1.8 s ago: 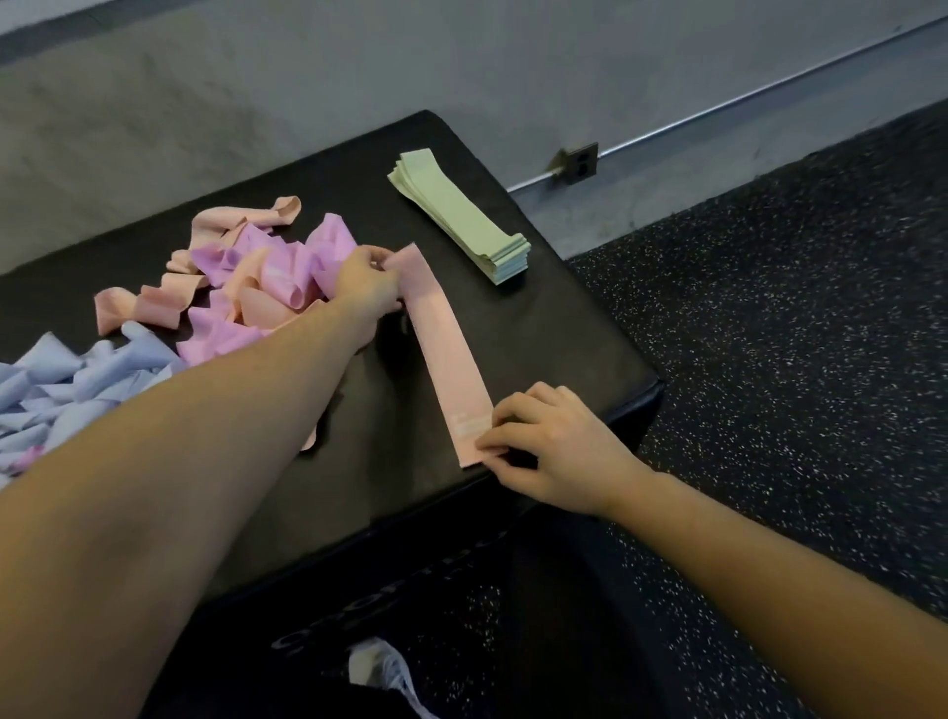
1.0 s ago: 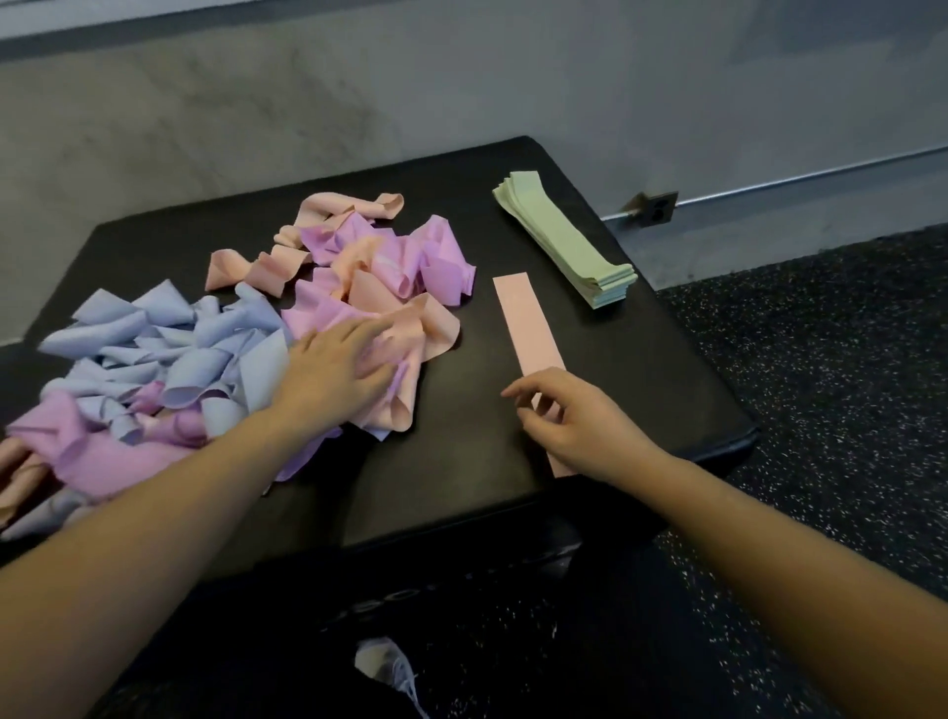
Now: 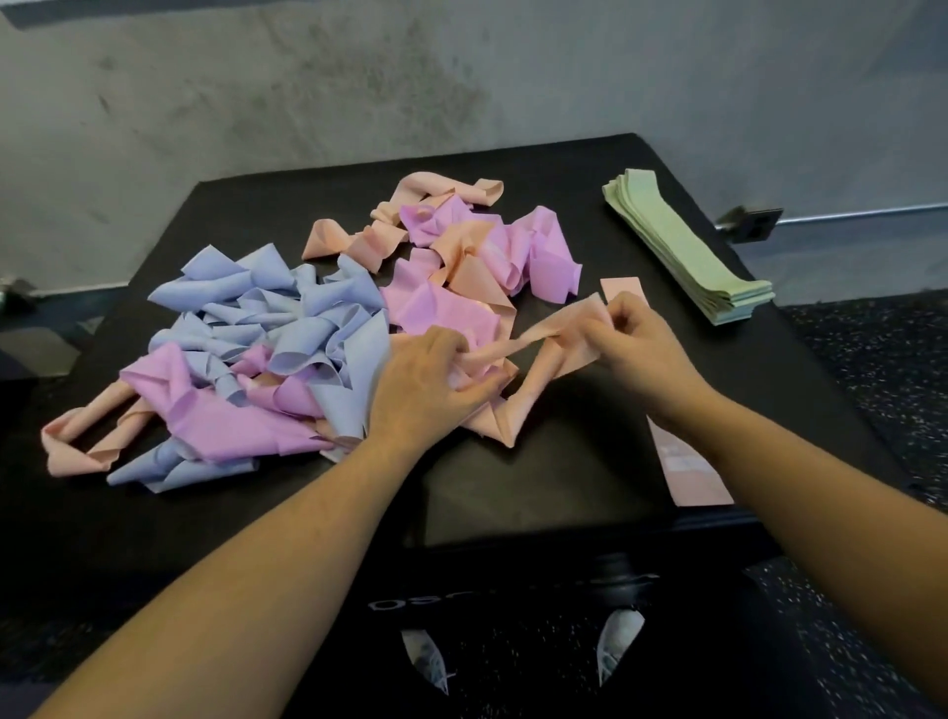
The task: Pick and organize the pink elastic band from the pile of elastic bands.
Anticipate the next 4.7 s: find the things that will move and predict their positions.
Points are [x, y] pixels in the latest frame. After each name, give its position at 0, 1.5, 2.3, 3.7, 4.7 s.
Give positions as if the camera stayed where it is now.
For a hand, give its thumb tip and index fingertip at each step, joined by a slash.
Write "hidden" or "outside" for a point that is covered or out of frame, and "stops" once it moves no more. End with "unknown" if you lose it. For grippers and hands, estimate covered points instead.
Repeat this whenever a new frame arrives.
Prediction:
pink elastic band: [545, 344] [663, 634] hidden hidden hidden
left hand: [502, 370]/[462, 360] [572, 381]/[571, 351] [455, 472]/[462, 460] [503, 468]/[493, 469] [586, 532]/[642, 506]
right hand: [578, 321]/[587, 330] [576, 455]/[578, 405] [664, 634]/[610, 586] [637, 555]/[683, 537] [622, 548]/[593, 516]

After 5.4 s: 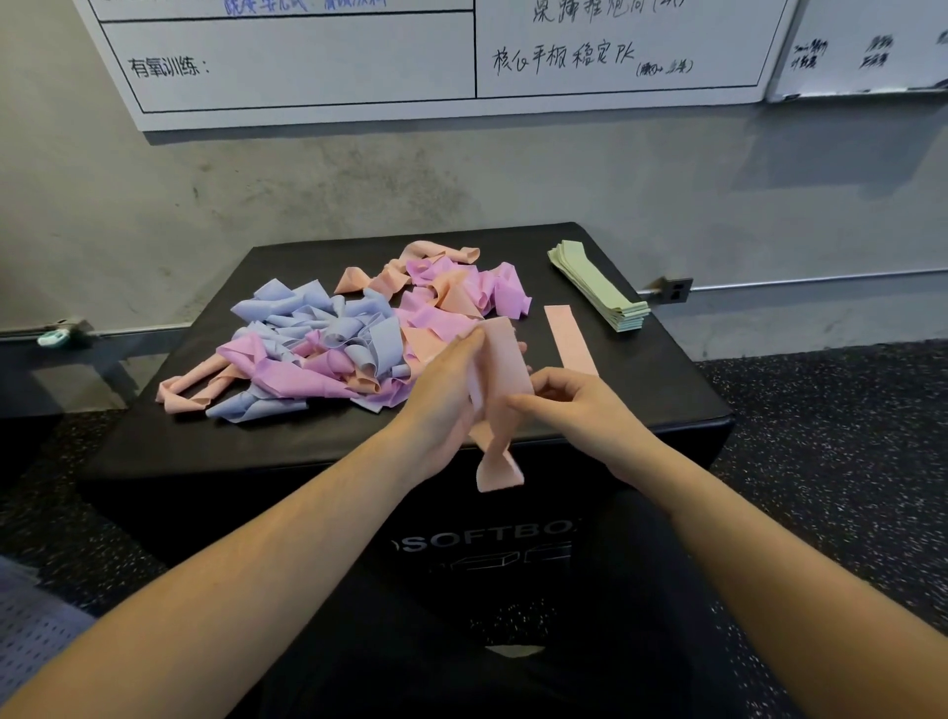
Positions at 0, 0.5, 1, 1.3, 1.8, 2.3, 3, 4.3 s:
pink elastic band: [501, 397] [494, 405] [497, 423] [491, 413] [486, 397] [486, 404] [543, 364] [576, 363]
left hand: [474, 330]/[497, 330] [458, 314]/[484, 310] [444, 321]/[454, 324] [426, 324]/[437, 330] [410, 319]/[422, 323] [402, 321]/[409, 321] [476, 325]/[475, 314] [555, 302]/[557, 296]
right hand: [511, 398]/[511, 405] [510, 427]/[514, 436] [510, 438]/[539, 460] [526, 438]/[529, 440] [539, 418]/[567, 442] [554, 431]/[543, 417] [630, 423]/[631, 418] [594, 417]/[589, 410]

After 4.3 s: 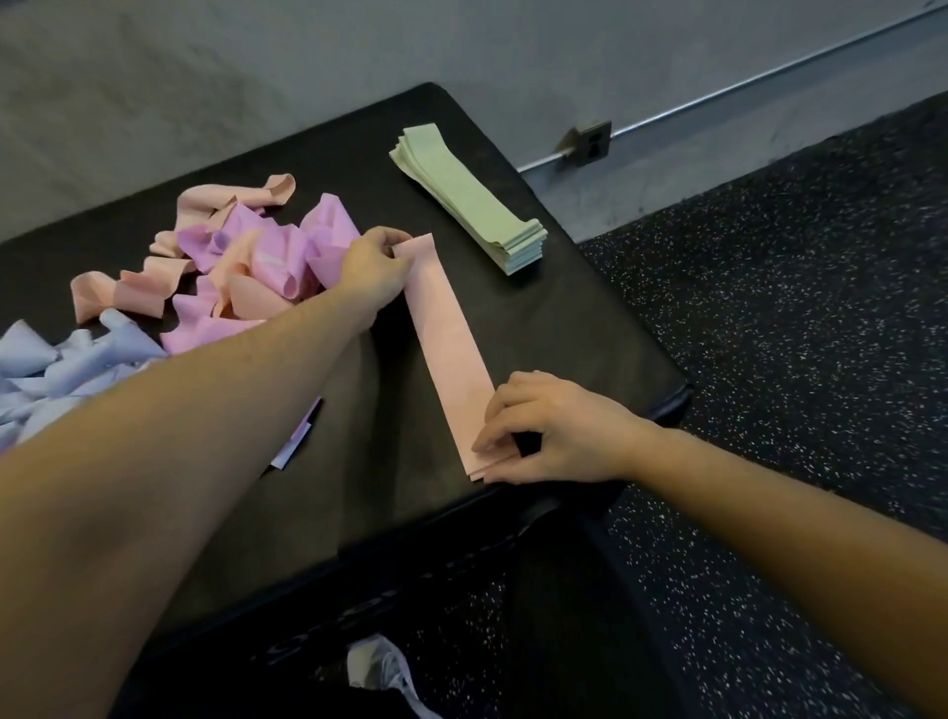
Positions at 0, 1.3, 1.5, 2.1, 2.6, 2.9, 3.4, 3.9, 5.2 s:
pink elastic band: [452, 356] [447, 336] stops
pink elastic band: hidden [209, 432] [209, 432] [209, 432] [201, 447] [185, 443] [170, 426] [237, 477] outside
left hand: [406, 250]/[407, 237] [335, 324]/[352, 317] [247, 383]/[263, 365] [171, 465]/[189, 448] [185, 474]/[168, 456] [182, 477]/[157, 434] [196, 478]/[182, 429] [152, 471]/[157, 408] [56, 558]/[39, 601]
right hand: [484, 470]/[479, 446] [483, 396]/[478, 396] [452, 386]/[441, 382] [228, 432]/[200, 436] [212, 469]/[194, 408] [205, 453]/[221, 441] [206, 338]/[207, 369] [199, 350]/[177, 378] [119, 616]/[194, 553]

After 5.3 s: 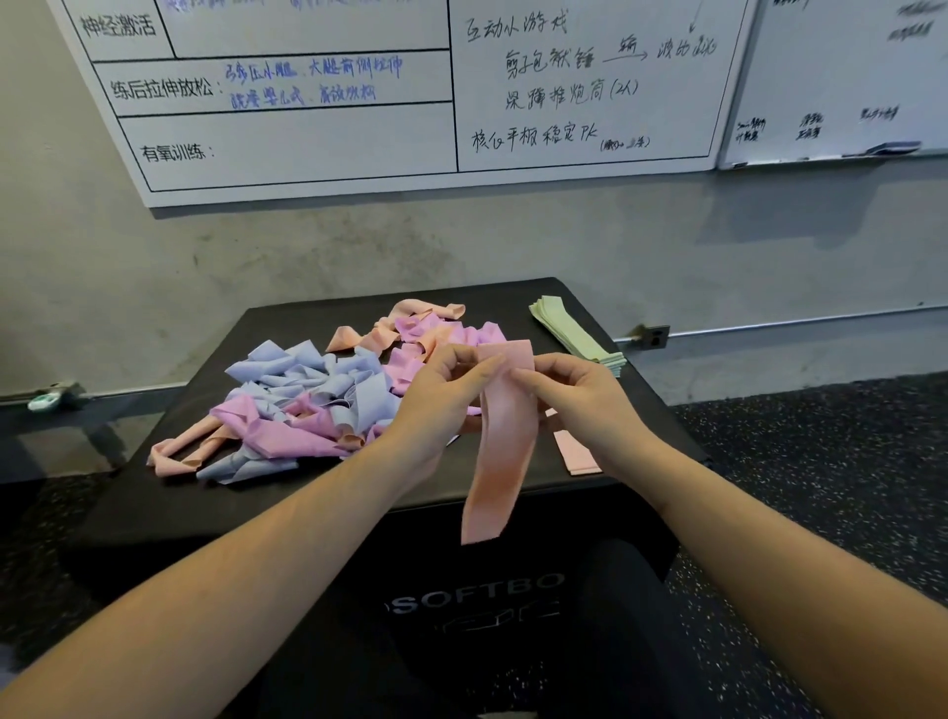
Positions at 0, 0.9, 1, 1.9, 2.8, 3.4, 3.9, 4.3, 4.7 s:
pink elastic band: [502, 442] [526, 399] [521, 394] [568, 385] [571, 400] [577, 396] [549, 410] stops
left hand: [498, 357]/[494, 362] [461, 316]/[467, 321] [451, 320]/[461, 321] [514, 328]/[507, 328] [529, 359]/[534, 353] [535, 359]/[540, 355] [452, 397]/[458, 382] [443, 405]/[442, 405] [448, 409]/[441, 396]
right hand: [516, 371]/[512, 379] [565, 449]/[549, 438] [578, 453]/[565, 425] [612, 465]/[604, 462] [586, 464]/[581, 462] [587, 451]/[584, 446] [568, 414]/[563, 411] [475, 377]/[465, 369] [446, 371]/[444, 369]

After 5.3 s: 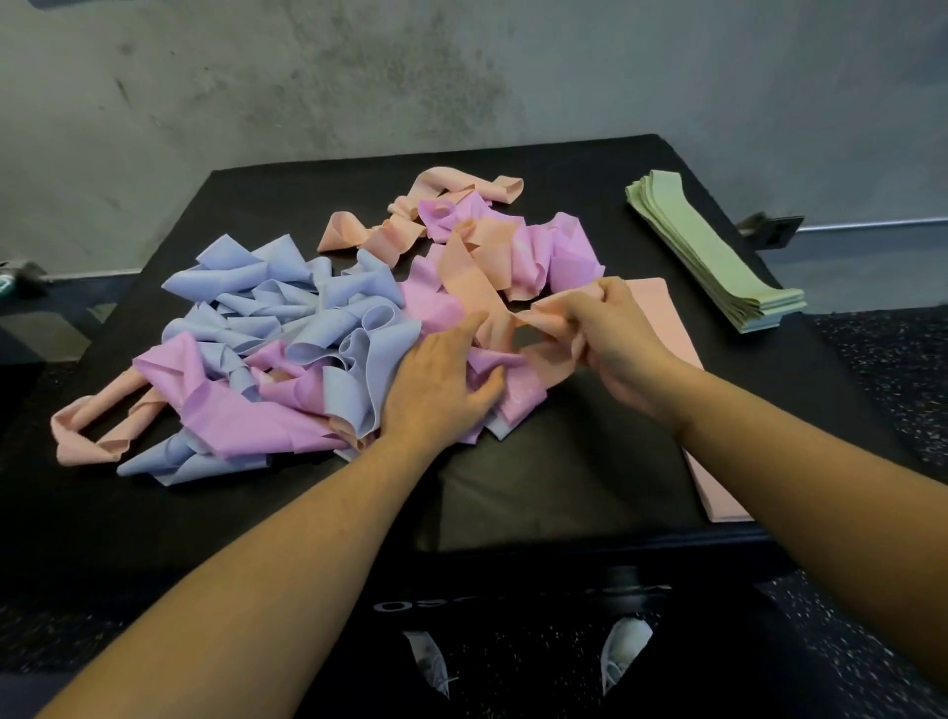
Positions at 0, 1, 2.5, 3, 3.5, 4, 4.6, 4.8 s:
pink elastic band: [545, 329] [591, 363] [594, 576] [543, 572] [596, 615] [577, 614] [639, 571] [646, 573]
left hand: [498, 365]/[481, 314] [494, 361]/[485, 362] [489, 481]/[477, 451] [505, 494]/[493, 462] [537, 522]/[526, 485] [532, 551]/[505, 451] [532, 544]/[527, 547] [550, 534]/[561, 496]
right hand: [549, 305]/[551, 305] [598, 322]/[590, 342] [657, 580]/[631, 549] [636, 600]/[636, 492] [613, 608]/[645, 544] [681, 557]/[633, 543] [773, 486]/[761, 439] [758, 471]/[769, 433]

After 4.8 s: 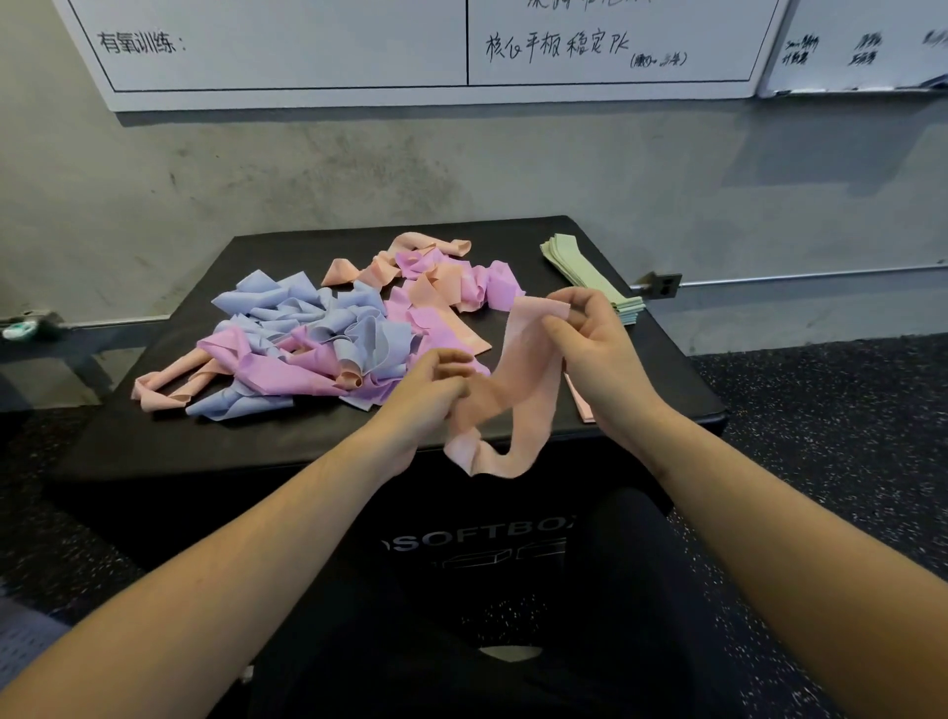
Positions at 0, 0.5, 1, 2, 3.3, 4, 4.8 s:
pink elastic band: [515, 388] [539, 392] [551, 321] [586, 316] [575, 357] [579, 357] [575, 350]
left hand: [471, 385]/[476, 364] [533, 329]/[557, 314] [538, 268]/[558, 267] [540, 265]/[525, 261] [539, 296]/[549, 286] [558, 301]/[563, 290] [474, 355]/[483, 353]
right hand: [548, 318]/[548, 299] [541, 315]/[538, 304] [547, 361]/[546, 358] [647, 401]/[629, 373] [599, 414]/[598, 412] [605, 387]/[598, 386] [585, 371]/[577, 358]

